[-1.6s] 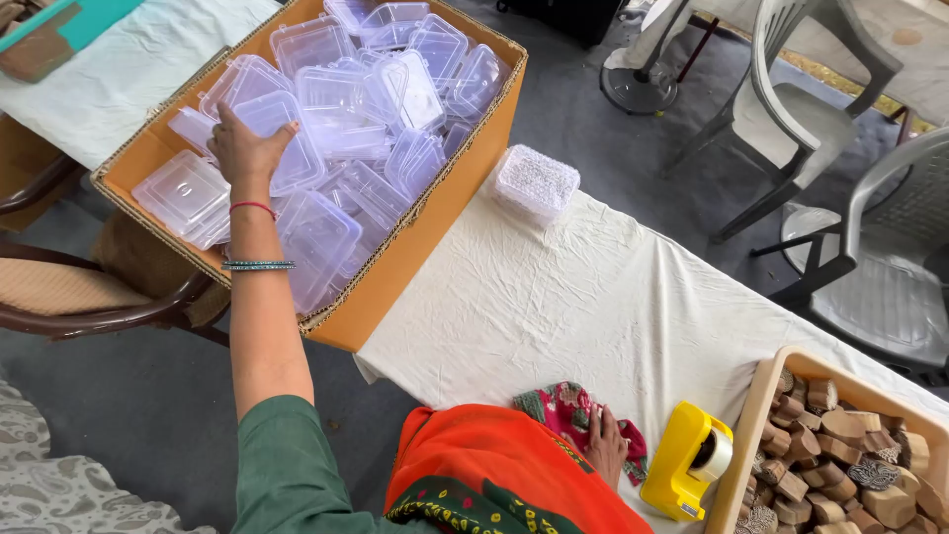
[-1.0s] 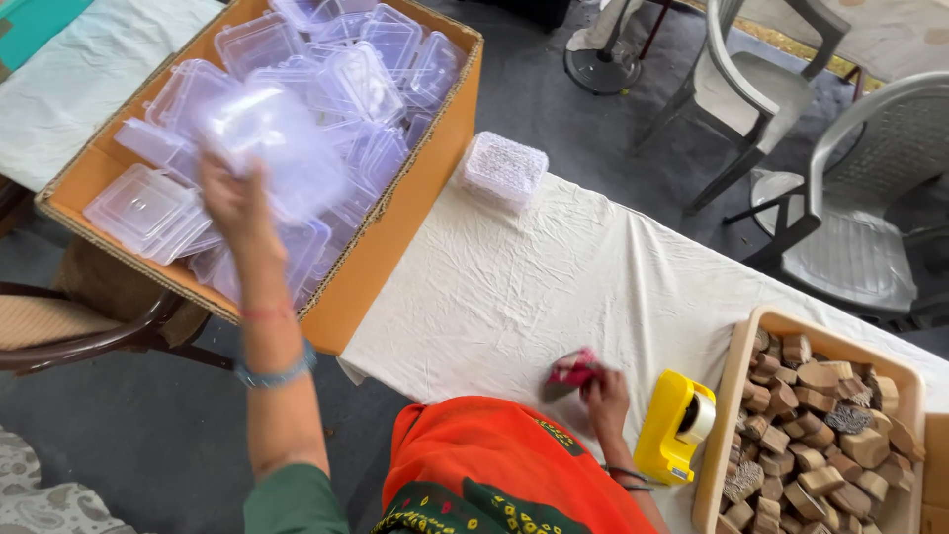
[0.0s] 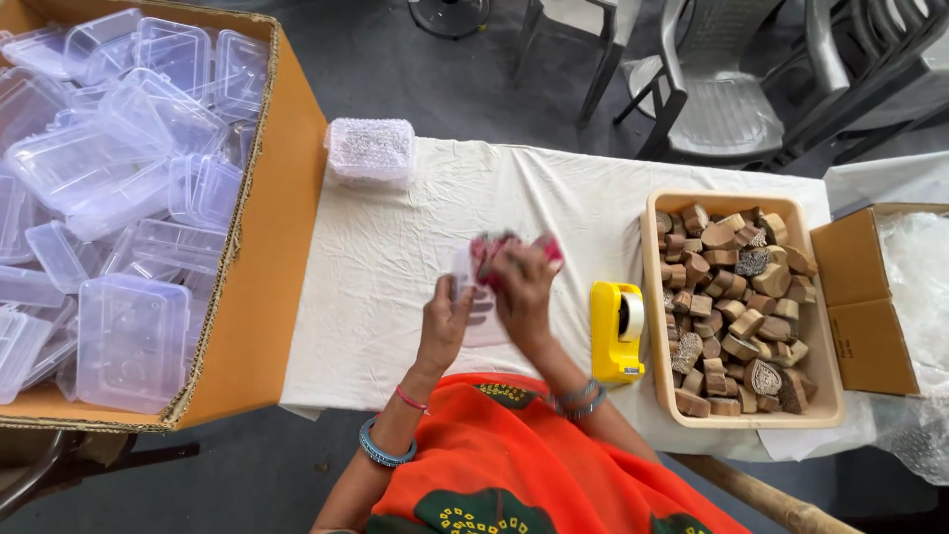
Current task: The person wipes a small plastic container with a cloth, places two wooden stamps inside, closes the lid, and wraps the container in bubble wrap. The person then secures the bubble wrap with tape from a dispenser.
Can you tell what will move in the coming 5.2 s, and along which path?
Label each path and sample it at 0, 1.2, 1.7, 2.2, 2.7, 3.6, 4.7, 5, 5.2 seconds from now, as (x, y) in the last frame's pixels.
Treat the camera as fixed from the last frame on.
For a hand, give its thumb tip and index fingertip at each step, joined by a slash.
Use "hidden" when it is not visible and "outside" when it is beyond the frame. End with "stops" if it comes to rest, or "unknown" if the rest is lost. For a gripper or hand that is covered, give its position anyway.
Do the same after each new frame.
small clear plastic container with hinged lid: (477, 294) (483, 326) (487, 311) (461, 279) (488, 295) (491, 286) (490, 293) (482, 284) (495, 282)
red and green patterned cloth: (512, 255) (516, 320) (551, 274) (535, 325) (554, 313) (554, 313) (467, 295) (478, 289) (489, 325)
left hand: (464, 284)/(466, 279) (427, 281)/(464, 282) (466, 314)/(473, 297) (429, 283)/(425, 263) (451, 268)/(485, 279) (497, 307)/(479, 267) (447, 283)/(470, 285) (466, 285)/(474, 264) (459, 286)/(478, 275)
right hand: (502, 280)/(494, 262) (523, 310)/(516, 312) (570, 267)/(566, 258) (551, 322)/(550, 304) (519, 308)/(516, 276) (506, 278)/(517, 251) (472, 313)/(462, 287) (475, 302)/(478, 287) (482, 324)/(474, 322)

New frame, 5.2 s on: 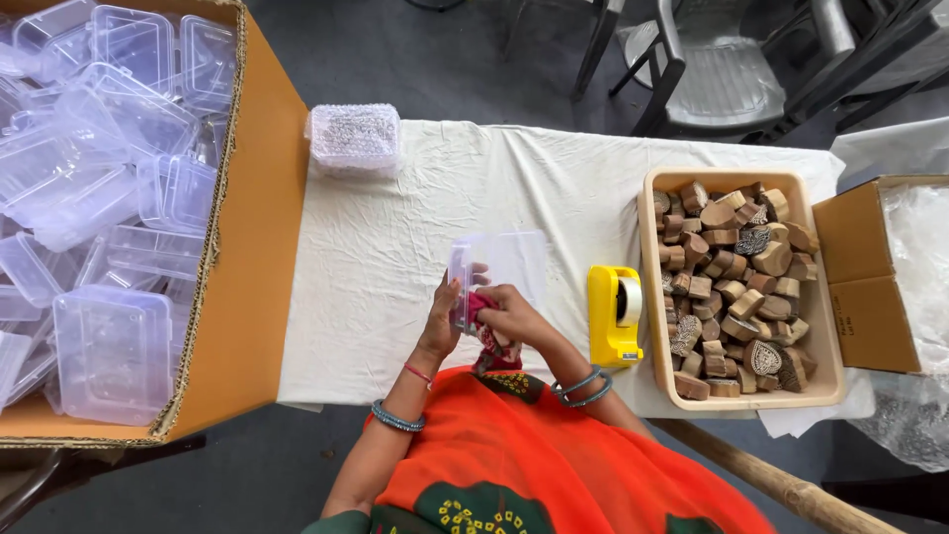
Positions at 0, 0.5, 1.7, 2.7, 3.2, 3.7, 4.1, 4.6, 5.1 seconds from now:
small clear plastic container with hinged lid: (492, 273) (468, 271) (504, 264) (483, 233) (491, 241) (466, 230) (478, 228) (498, 194) (498, 194)
red and green patterned cloth: (488, 326) (483, 307) (493, 251) (544, 266) (537, 274) (495, 323) (530, 358) (551, 318) (571, 327)
left hand: (456, 279)/(475, 265) (440, 264)/(455, 254) (469, 264)/(489, 248) (465, 277)/(445, 246) (463, 274)/(450, 251) (466, 277)/(463, 260) (454, 259)/(453, 247) (457, 241)/(431, 230) (484, 254)/(471, 217)
right hand: (481, 314)/(472, 312) (485, 315)/(483, 298) (483, 265)/(480, 236) (547, 270)/(545, 264) (547, 256)/(543, 250) (496, 323)/(490, 308) (544, 361)/(544, 349) (537, 344)/(545, 320) (664, 283)/(668, 278)

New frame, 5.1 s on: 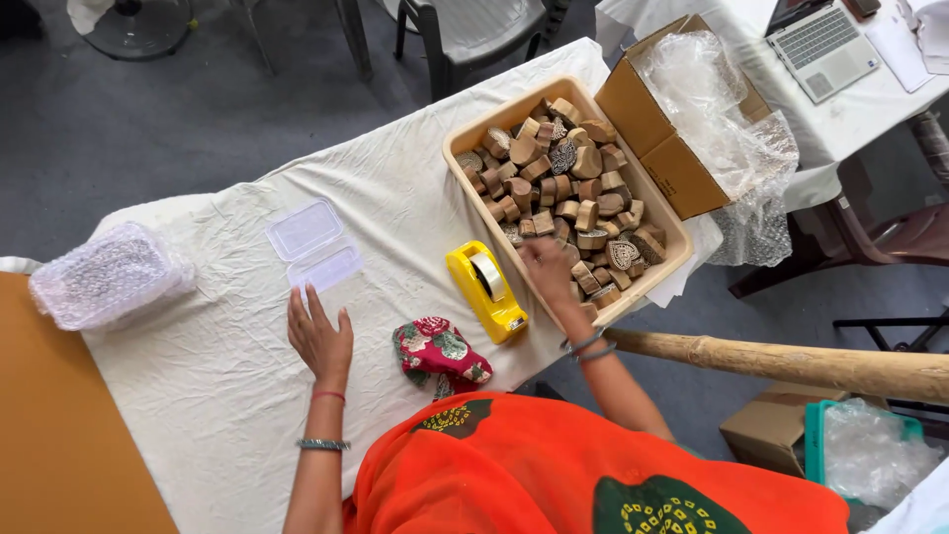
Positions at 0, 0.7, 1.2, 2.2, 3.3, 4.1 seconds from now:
red and green patterned cloth: (439, 355) (439, 355) (439, 355) (357, 365) (370, 340) (376, 372)
small dark leaf-shaped wooden stamp: hidden hidden (484, 282) hidden (365, 353) (338, 349)
left hand: (343, 312)/(306, 287) (420, 325)/(410, 309) (435, 325)/(433, 305) (365, 340)/(382, 349) (337, 347)/(360, 327) (323, 346)/(323, 328)
right hand: (522, 250)/(523, 243) (543, 237)/(542, 213) (500, 281)/(494, 273) (370, 349)/(390, 350) (371, 329)/(380, 327) (373, 370)/(372, 356)

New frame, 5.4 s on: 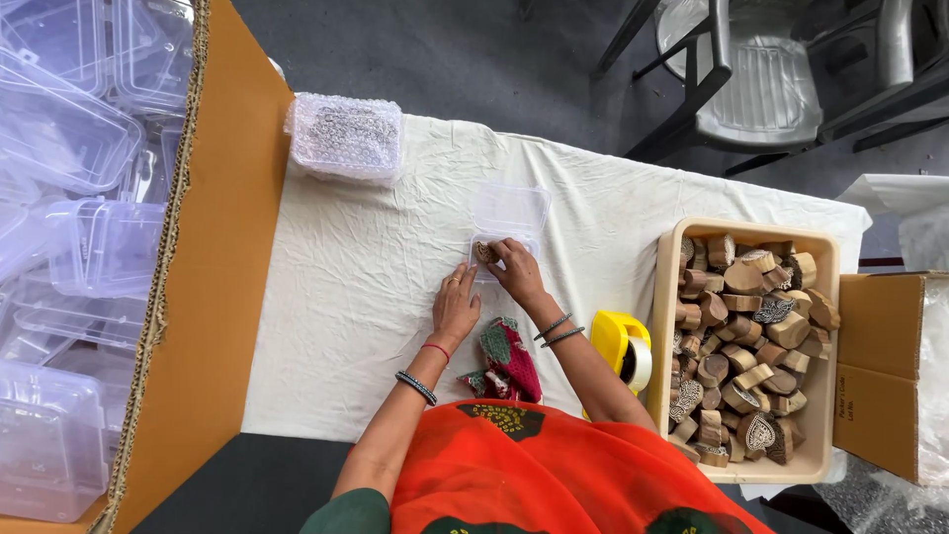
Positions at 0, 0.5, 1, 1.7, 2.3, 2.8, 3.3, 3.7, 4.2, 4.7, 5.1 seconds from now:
small clear plastic container with hinged lid: (507, 230) (507, 230) (506, 247) (505, 262) (506, 265) (516, 227) stops
pale rounded carved wooden stamp: (752, 377) (752, 377) (752, 377) (752, 377) (752, 377) (752, 377) (752, 377) (752, 377) (763, 351) (749, 365) (720, 329)
left hand: (478, 297)/(474, 265) (471, 295)/(465, 253) (481, 296)/(467, 258) (474, 295)/(469, 254) (483, 291)/(470, 253) (478, 287)/(461, 250) (438, 309)/(428, 288) (443, 316)/(438, 302) (449, 322)/(448, 308) (466, 321)/(465, 310) (485, 330)/(486, 318)
right hand: (488, 264)/(489, 246) (475, 271)/(490, 254) (531, 220)/(547, 181) (521, 303)/(501, 279) (536, 257)/(540, 241) (555, 276)/(569, 254) (750, 396)/(755, 393) (714, 395)/(739, 393) (740, 349)/(770, 346) (750, 376)/(761, 361) (717, 341)/(730, 330)

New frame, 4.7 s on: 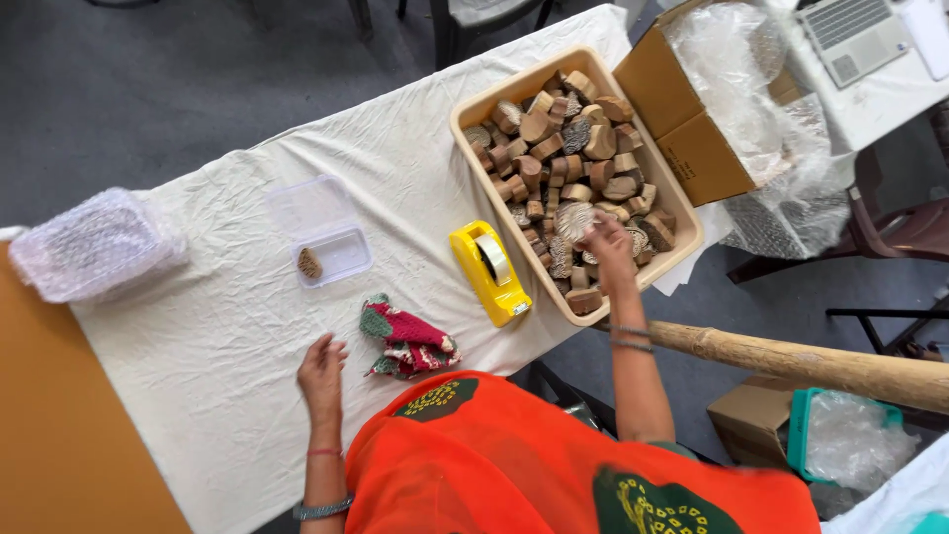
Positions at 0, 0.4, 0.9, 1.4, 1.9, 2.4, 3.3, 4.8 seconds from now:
red and green patterned cloth: (406, 340) (406, 340) (406, 340) (406, 340) (406, 340) (406, 340) (348, 349) (370, 358)
pale paisley-shaped wooden stamp: hidden hidden hidden hidden hidden (387, 319) hidden (347, 355)
pale rounded carved wooden stamp: (574, 221) (542, 207) (560, 203) (559, 209) (558, 215) stops
left hand: (333, 345)/(331, 336) (350, 342)/(350, 330) (361, 334)/(363, 325) (346, 343)/(348, 334) (342, 347)/(346, 339) (368, 305)/(403, 302) (320, 329)/(347, 321) (292, 337)/(334, 324)
right hand: (586, 229)/(588, 210) (552, 217)/(557, 201) (570, 207)/(574, 193) (531, 205)/(533, 189) (534, 162)/(543, 166) (398, 298)/(389, 331) (327, 387)/(338, 372) (343, 360)/(341, 338)

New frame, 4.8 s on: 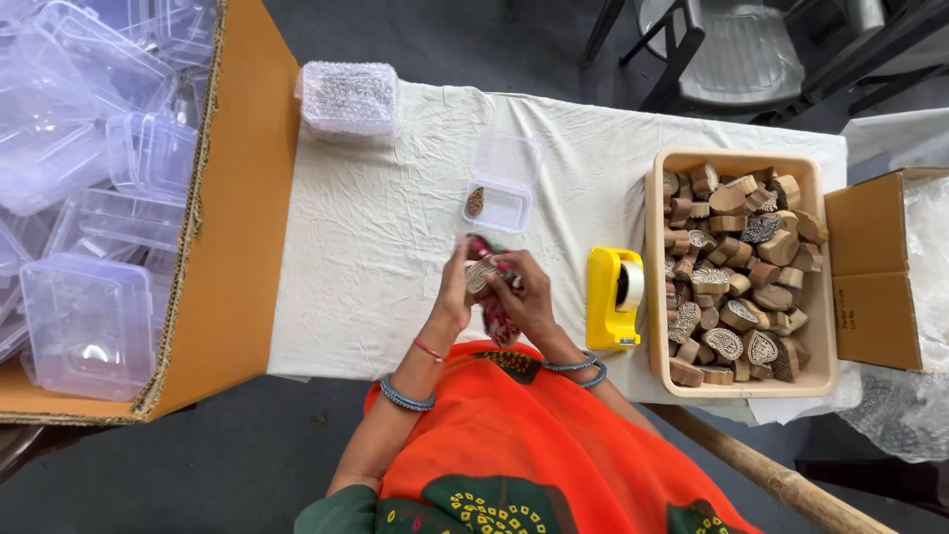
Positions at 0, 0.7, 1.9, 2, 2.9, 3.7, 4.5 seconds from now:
red and green patterned cloth: (500, 289) (500, 306) (500, 274) (505, 269) (493, 313) (505, 320) (505, 320)
pale paisley-shaped wooden stamp: (479, 277) (477, 272) (491, 263) (482, 256) (467, 255) (513, 220) (502, 208)
left hand: (450, 236)/(484, 247) (485, 281)/(447, 223) (486, 264)/(495, 256) (477, 258)/(482, 250) (465, 262)/(456, 254) (474, 246)/(464, 229) (487, 220)/(478, 194)
right hand: (487, 275)/(496, 257) (500, 294)/(496, 282) (515, 248)/(520, 249) (519, 252)/(523, 245) (503, 323)/(501, 309) (503, 233)/(518, 217) (492, 221)/(507, 203)

